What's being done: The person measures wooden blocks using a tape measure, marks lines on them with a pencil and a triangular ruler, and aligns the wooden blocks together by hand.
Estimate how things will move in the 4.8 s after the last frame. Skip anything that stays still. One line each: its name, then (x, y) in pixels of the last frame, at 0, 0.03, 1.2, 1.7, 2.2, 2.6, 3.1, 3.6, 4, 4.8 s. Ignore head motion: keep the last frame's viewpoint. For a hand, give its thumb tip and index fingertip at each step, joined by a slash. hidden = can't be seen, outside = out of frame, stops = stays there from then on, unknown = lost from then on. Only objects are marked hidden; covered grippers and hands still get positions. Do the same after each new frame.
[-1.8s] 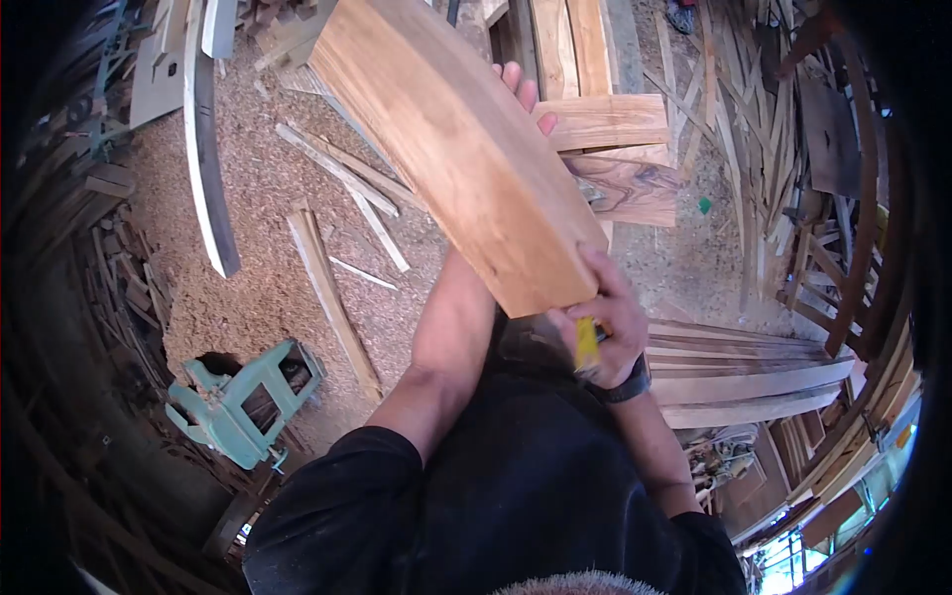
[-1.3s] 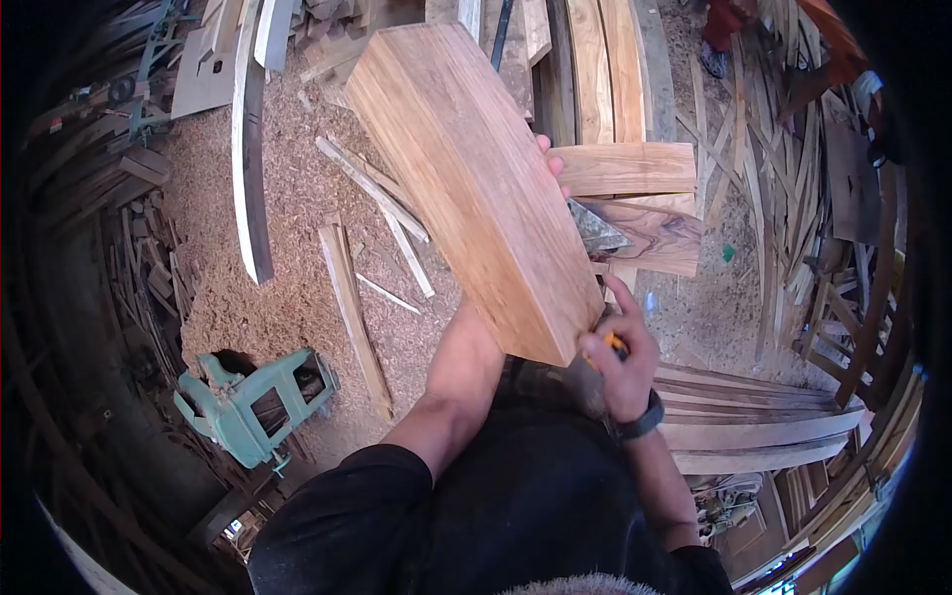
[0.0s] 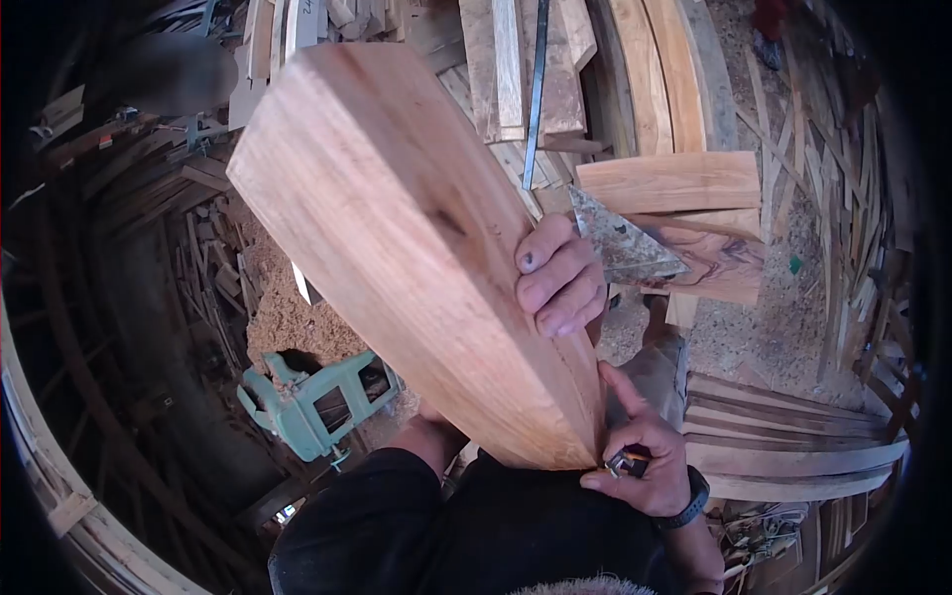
thick curved wooden block: (424, 253) (421, 256) (438, 249) (481, 277) (471, 257) (504, 245) (675, 224) (776, 258) (751, 259) (714, 219)
orange tape measure: (629, 461) (628, 467) (577, 479) (567, 459) (572, 444) (631, 403) hidden hidden hidden hidden
left hand: (504, 267)/(512, 259) (501, 270)/(510, 261) (481, 233)/(528, 234) (539, 193)/(645, 204) (523, 208)/(609, 198) (479, 201)/(561, 176) (550, 169)/(623, 121) (619, 292)/(713, 223) (677, 249)/(721, 182) (597, 236)/(656, 176)
right hand: (587, 481)/(607, 453) (586, 482)/(606, 455) (535, 475)/(556, 458) (537, 448)/(558, 435) (541, 437)/(561, 419) (601, 421)/(617, 394) (705, 345)/(691, 311) (757, 352)/(739, 321) (770, 345)/(749, 312) (797, 312)/(781, 282)

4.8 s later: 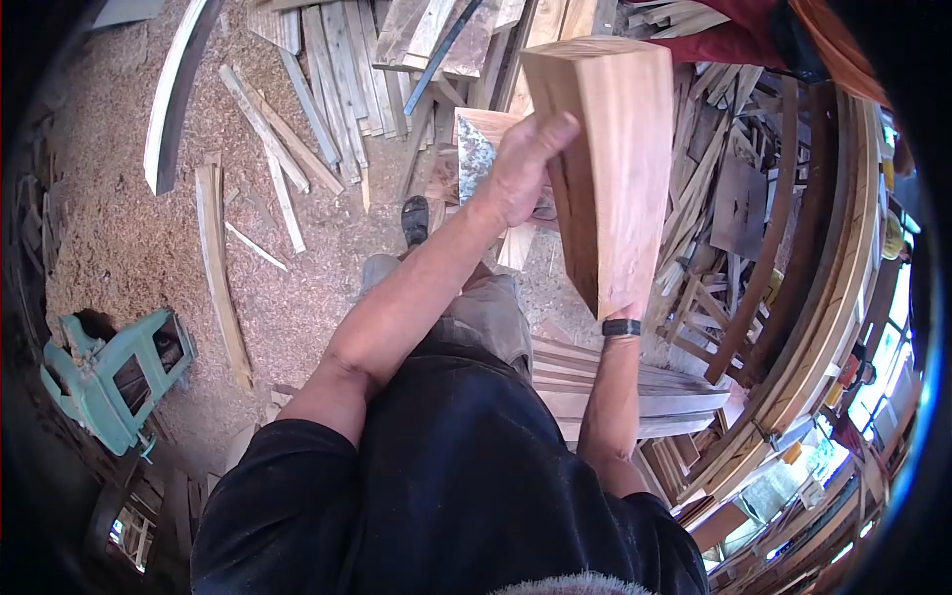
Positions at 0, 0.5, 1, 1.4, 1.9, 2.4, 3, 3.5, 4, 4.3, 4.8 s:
thick curved wooden block: (607, 164) (502, 198) (506, 195) (533, 173) (609, 99) (589, 135) (575, 139) (577, 125) stops
orange tape measure: hidden (635, 294) (619, 301) (631, 285) (691, 198) (661, 198) (648, 199) (655, 201) (541, 200) (567, 165) (615, 147)
left hand: (588, 129)/(590, 117) (433, 156)/(467, 157) unknown
right hand: (646, 250)/(629, 230) (641, 252)/(634, 220) (623, 264)/(600, 245) (639, 250)/(615, 234) (696, 162)/(682, 148) (654, 165)/(642, 158) (637, 165)/(628, 152) (654, 179)/(673, 158) (532, 201)/(538, 131) (549, 171)/(556, 136) (610, 149)/(612, 143)

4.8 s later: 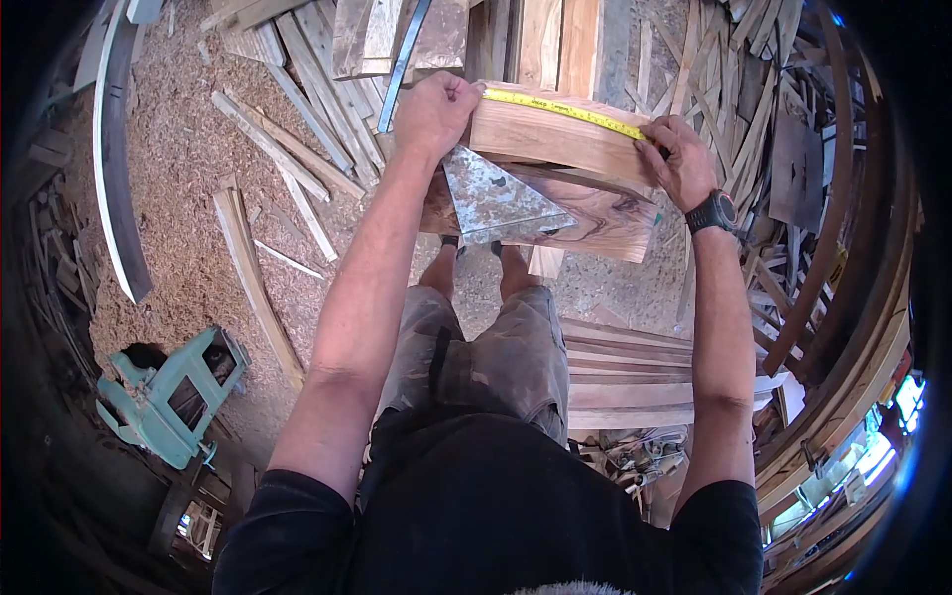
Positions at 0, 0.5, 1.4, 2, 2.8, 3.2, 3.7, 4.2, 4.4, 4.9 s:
orange tape measure: (650, 137) (648, 134) (646, 130) (669, 140) stops
left hand: (482, 83)/(461, 90) (480, 86)/(465, 91) (626, 169)/(626, 117) stops

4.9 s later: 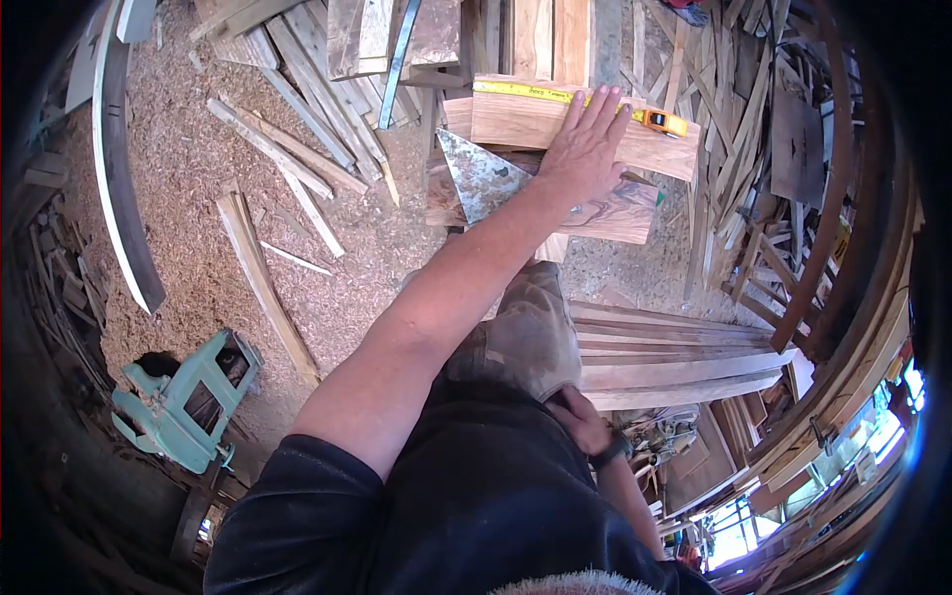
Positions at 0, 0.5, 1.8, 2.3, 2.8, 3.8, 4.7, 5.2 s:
yellow pencil: hidden hidden hidden hidden hidden (682, 346) (625, 73) (619, 73)
right hand: (552, 402)/(546, 388) (590, 383)/(583, 375) (596, 381)/(590, 380) (594, 389)/(589, 389) (593, 398)/(589, 399) (671, 374)/(671, 381) (595, 67)/(585, 69) (588, 69)/(579, 72)

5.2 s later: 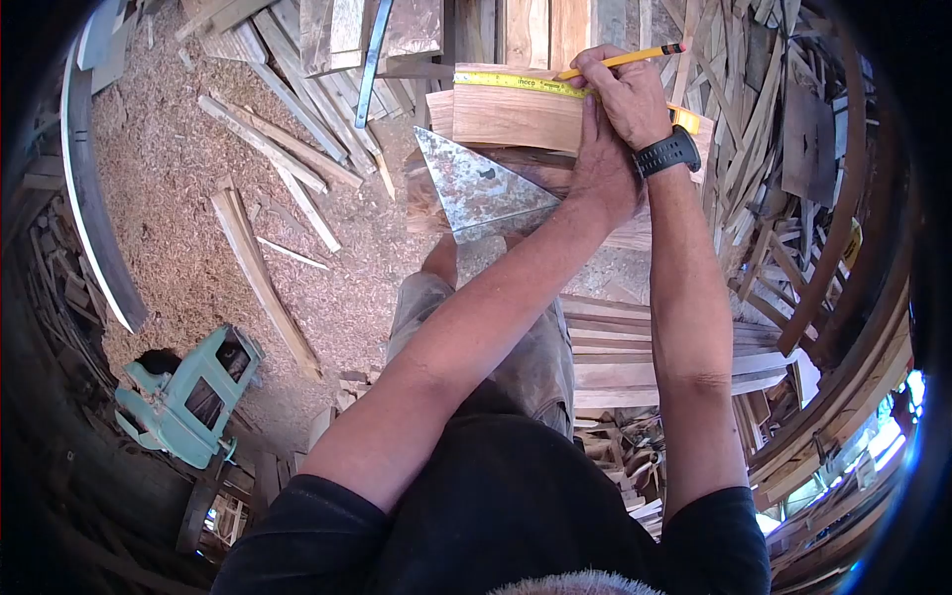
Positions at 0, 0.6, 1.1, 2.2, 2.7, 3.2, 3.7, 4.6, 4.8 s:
orange tape measure: (686, 120) (686, 120) (686, 120) (686, 120) (686, 120) (686, 120) (686, 120) (670, 120) (666, 118)
yellow pencil: (622, 61) (619, 60) (617, 60) (618, 59) (617, 61) (618, 64) (619, 62) (703, 146) (704, 151)
right hand: (585, 56)/(576, 60) (581, 57)/(574, 59) (579, 56)/(572, 58) (580, 55)/(574, 56) (580, 55)/(573, 57) (578, 57)/(573, 58) (579, 56)/(573, 58) (664, 132)/(676, 103) (664, 131)/(670, 104)

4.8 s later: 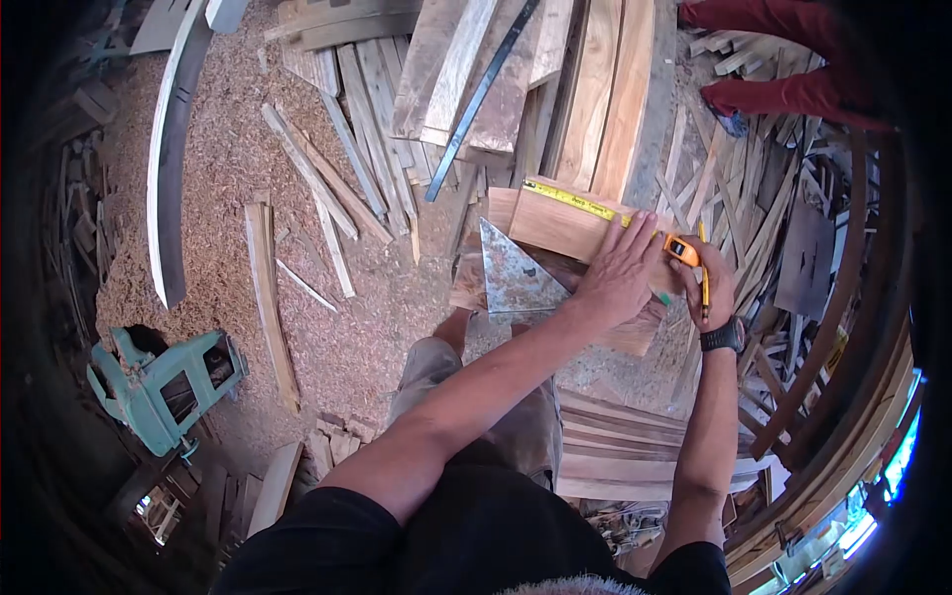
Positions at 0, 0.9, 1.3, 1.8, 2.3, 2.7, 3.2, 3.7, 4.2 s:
thick curved wooden block: (592, 235) (592, 235) (592, 235) (610, 227) (613, 223) (622, 219) (606, 223) (651, 223) (692, 236)
orange tape measure: (681, 250) (593, 136) stops
yellow pencil: (705, 278) hidden hidden (681, 231) (704, 238) (721, 231) (747, 256) (777, 289) hidden
left hand: (647, 275)/(659, 227) (501, 255)/(463, 211) (536, 311)/(498, 254) (528, 317)/(511, 282) (540, 223)/(514, 172) (557, 209)/(522, 172) (578, 203)/(536, 181) (637, 201)/(594, 129) (805, 450)/(875, 219)
right hand: (677, 259)/(686, 237) (583, 131)/(592, 121) (595, 130)/(603, 117) (643, 235)/(656, 216) (676, 217)/(688, 217) (690, 207)/(694, 213) (704, 228)/(690, 226) (791, 292)/(780, 266) (758, 346)/(741, 308)

